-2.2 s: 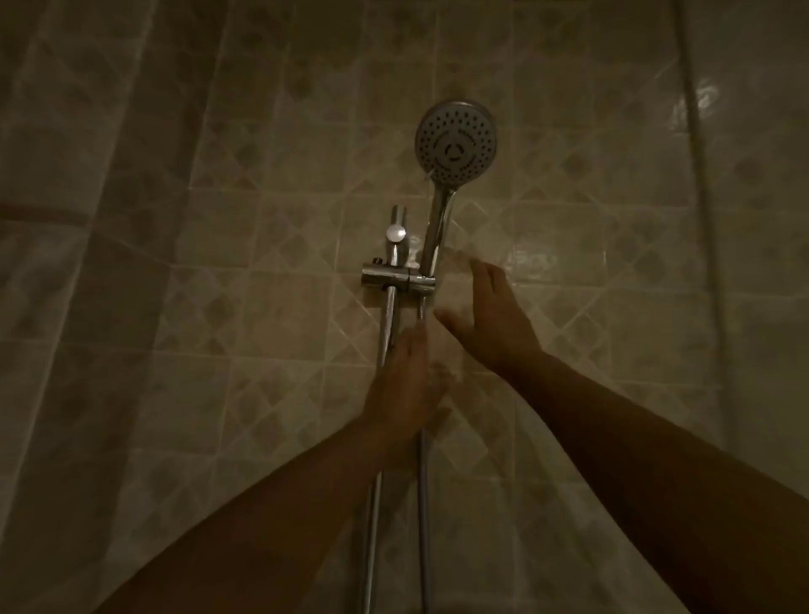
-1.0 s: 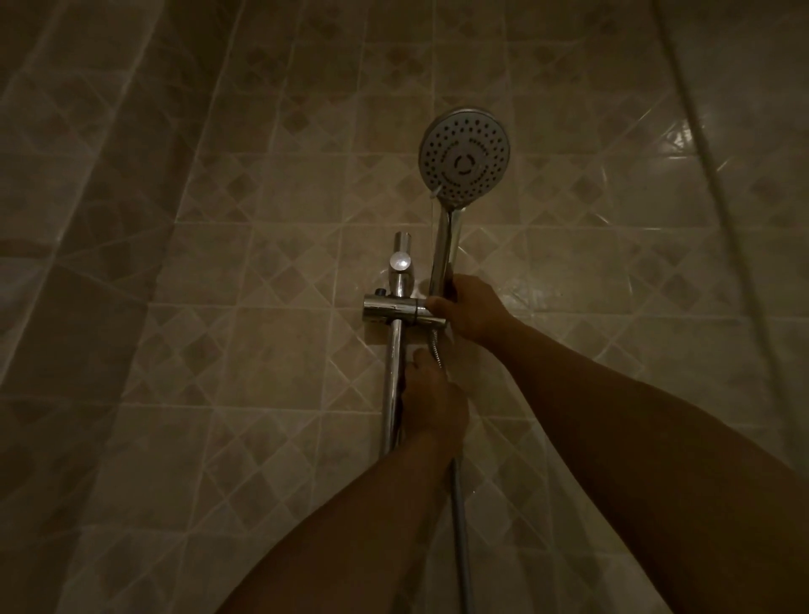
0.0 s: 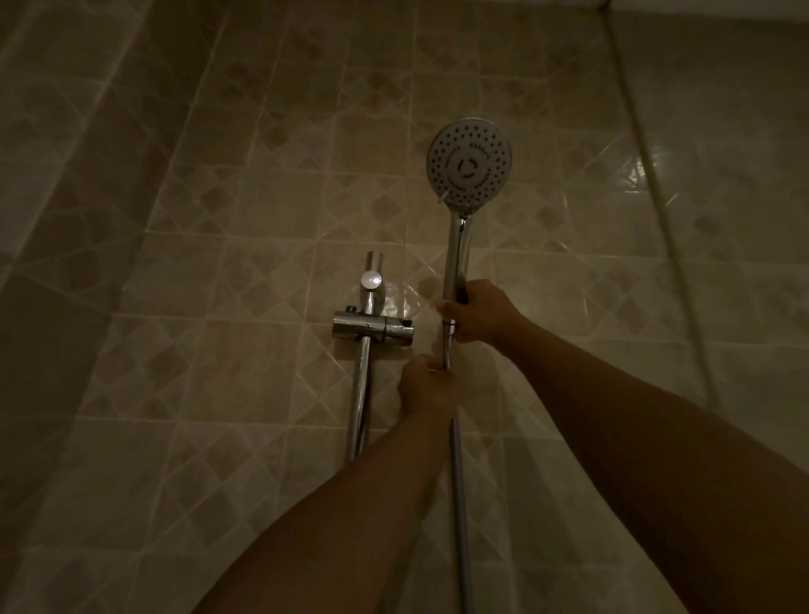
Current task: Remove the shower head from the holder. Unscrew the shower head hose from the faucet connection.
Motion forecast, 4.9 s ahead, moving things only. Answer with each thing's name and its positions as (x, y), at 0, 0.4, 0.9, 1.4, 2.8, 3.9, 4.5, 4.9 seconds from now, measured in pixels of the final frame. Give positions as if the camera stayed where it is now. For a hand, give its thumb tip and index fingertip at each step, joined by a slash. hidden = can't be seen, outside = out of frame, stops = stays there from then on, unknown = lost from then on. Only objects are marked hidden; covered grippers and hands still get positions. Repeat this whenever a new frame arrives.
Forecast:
chrome handheld shower head: (465, 194) (470, 244) (483, 325) (468, 485) outside hidden hidden hidden
flexible metal shower hose: (459, 481) (453, 522) outside outside hidden hidden hidden hidden
left hand: (447, 366)/(451, 364) (458, 383)/(462, 396) (469, 471)/(478, 484) outside unknown
right hand: (437, 302)/(444, 307) (436, 350)/(453, 339) (444, 430)/(459, 431) (443, 589)/(446, 585) outside unknown

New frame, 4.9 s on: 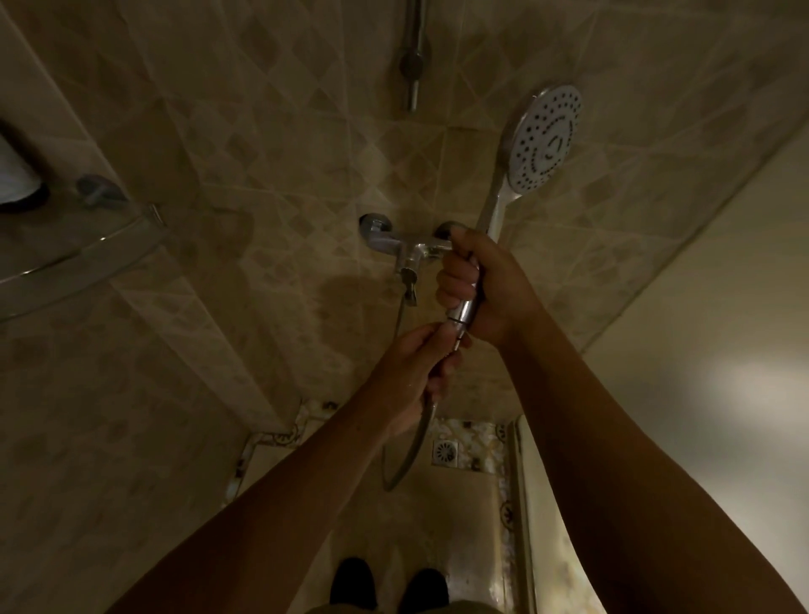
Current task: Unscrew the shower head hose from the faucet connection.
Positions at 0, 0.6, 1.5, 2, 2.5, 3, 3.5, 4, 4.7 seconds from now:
chrome handheld shower head: (522, 175) (477, 214) (489, 200) (504, 187) (484, 198) (495, 184) (506, 164) (532, 167) (478, 182)
flexible metal shower hose: (415, 449) (398, 455) (419, 443) (389, 451) (413, 453) (388, 452) (403, 449) (412, 443) (400, 460)
left hand: (454, 323)/(469, 344) (439, 341)/(421, 350) (446, 327)/(428, 332) (457, 323)/(439, 337) (448, 331)/(431, 337) (454, 326)/(438, 340) (447, 306)/(448, 316) (461, 314)/(463, 340) (446, 322)/(442, 339)
right hand: (447, 235)/(465, 254) (421, 260)/(426, 264) (437, 247)/(435, 252) (448, 225)/(440, 236) (437, 243)/(427, 253) (441, 231)/(440, 248) (442, 222)/(434, 231) (456, 218)/(455, 229) (418, 244)/(419, 253)

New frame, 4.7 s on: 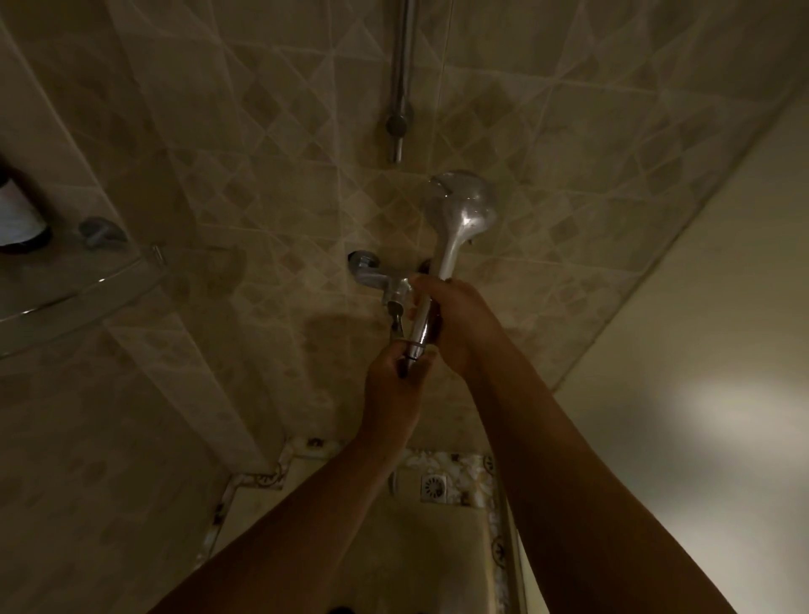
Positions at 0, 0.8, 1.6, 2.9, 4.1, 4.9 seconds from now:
chrome handheld shower head: (458, 225) (471, 210) (503, 204) (497, 250) (534, 244) (502, 267)
flexible metal shower hose: (393, 484) (387, 485) (413, 467) (378, 481) (394, 467) (392, 348)
left hand: (433, 350)/(430, 366) (438, 340)/(434, 348) (452, 347)/(458, 365) (443, 357)/(437, 375) (446, 357)/(451, 380) (444, 366)/(439, 379)
right hand: (407, 279)/(407, 287) (428, 269)/(419, 272) (452, 256)/(447, 276) (440, 280)/(442, 290) (457, 268)/(465, 296) (448, 288)/(446, 305)

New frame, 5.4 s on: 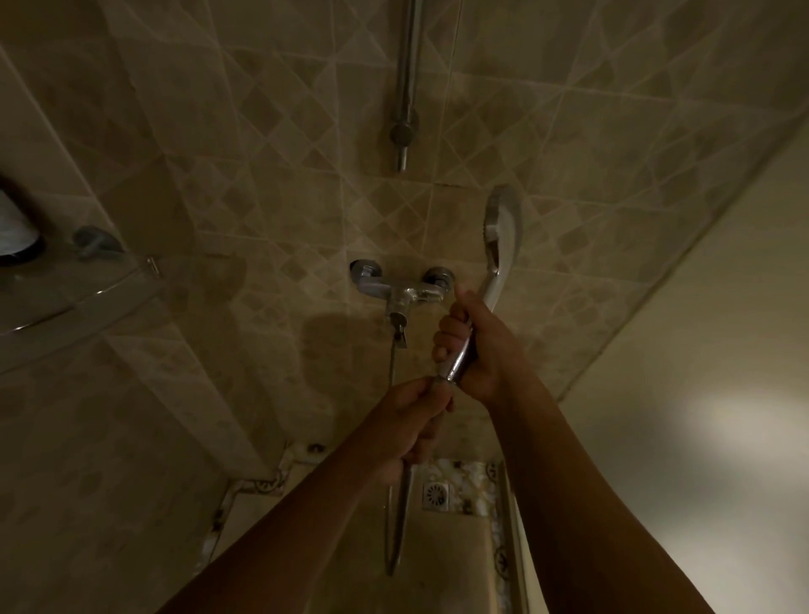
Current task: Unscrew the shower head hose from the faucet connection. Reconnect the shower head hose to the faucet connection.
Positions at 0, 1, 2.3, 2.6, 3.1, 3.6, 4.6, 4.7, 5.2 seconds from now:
chrome handheld shower head: (501, 260) (522, 252) (527, 227) (534, 212) (529, 168) outside outside outside hidden
flexible metal shower hose: (404, 500) (405, 509) (404, 474) (410, 417) (431, 352) (472, 252) outside outside outside
left hand: (449, 381)/(450, 403) (452, 377)/(452, 404) (443, 378)/(431, 393) (443, 340)/(459, 336) (483, 243)/(473, 197) (509, 110)/(509, 99) outside outside outside
right hand: (453, 286)/(460, 318) (463, 287)/(473, 324) (457, 280)/(477, 301) (466, 272)/(476, 294) (483, 225)/(477, 251) (497, 81)/(500, 107) outside outside outside

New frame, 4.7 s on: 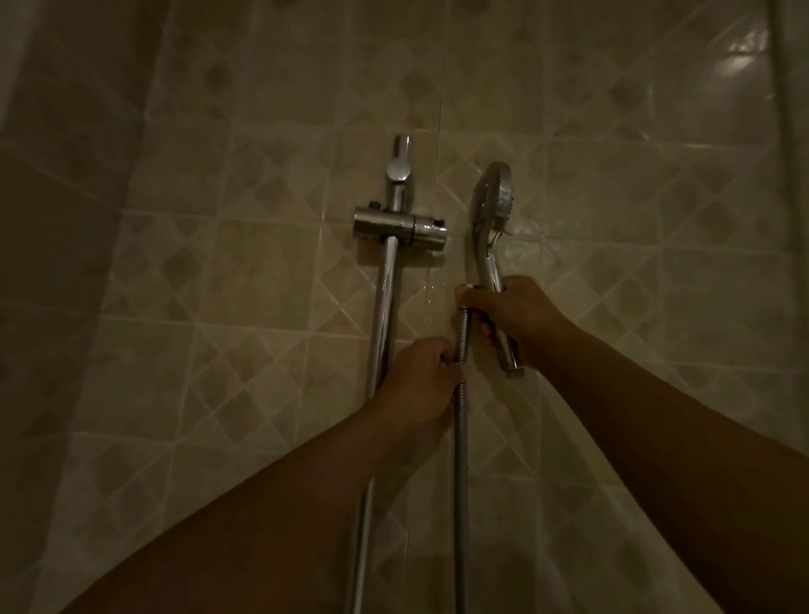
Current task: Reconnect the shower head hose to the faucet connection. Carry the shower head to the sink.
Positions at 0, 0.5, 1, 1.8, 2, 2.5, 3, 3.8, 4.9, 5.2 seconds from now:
chrome handheld shower head: (488, 234) (488, 144) (480, 118) (479, 109) (464, 110) (455, 132) (509, 205) (615, 452) hidden hidden
flexible metal shower hose: (461, 456) (452, 387) (445, 370) (441, 378) (435, 379) (429, 385) (430, 414) (420, 460) hidden hidden
left hand: (463, 362)/(459, 372) (457, 278)/(454, 288) (438, 273)/(436, 281) (437, 267)/(435, 265) (436, 266)/(435, 264) (434, 281)/(432, 283) (470, 315)/(458, 337) outside/(652, 571) unknown
right hand: (458, 288)/(472, 309) (457, 209)/(469, 222) (448, 183)/(459, 198) (447, 178)/(450, 198) (441, 183)/(447, 200) (431, 199)/(446, 213) (468, 249)/(473, 278) (576, 518)/(594, 539) unknown

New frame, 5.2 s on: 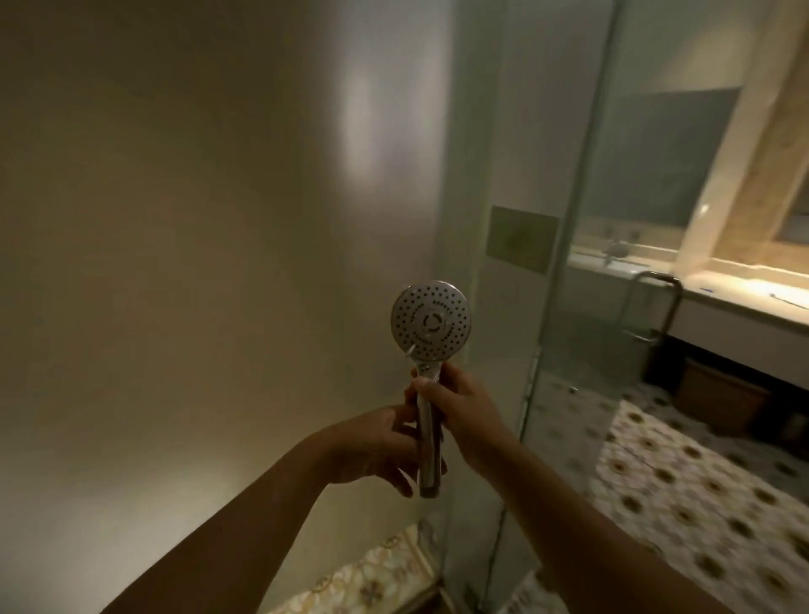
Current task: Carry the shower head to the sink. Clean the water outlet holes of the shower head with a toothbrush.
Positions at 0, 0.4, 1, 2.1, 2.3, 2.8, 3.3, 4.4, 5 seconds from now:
chrome handheld shower head: (431, 351) (571, 397) (694, 449) outside outside outside outside outside outside
left hand: (429, 457)/(442, 435) (552, 480)/(566, 476) (670, 502)/(690, 505) outside outside outside outside outside outside
right hand: (417, 382)/(411, 378) (555, 418)/(548, 415) (677, 457)/(666, 461) outside/(808, 394) outside outside outside outside outside

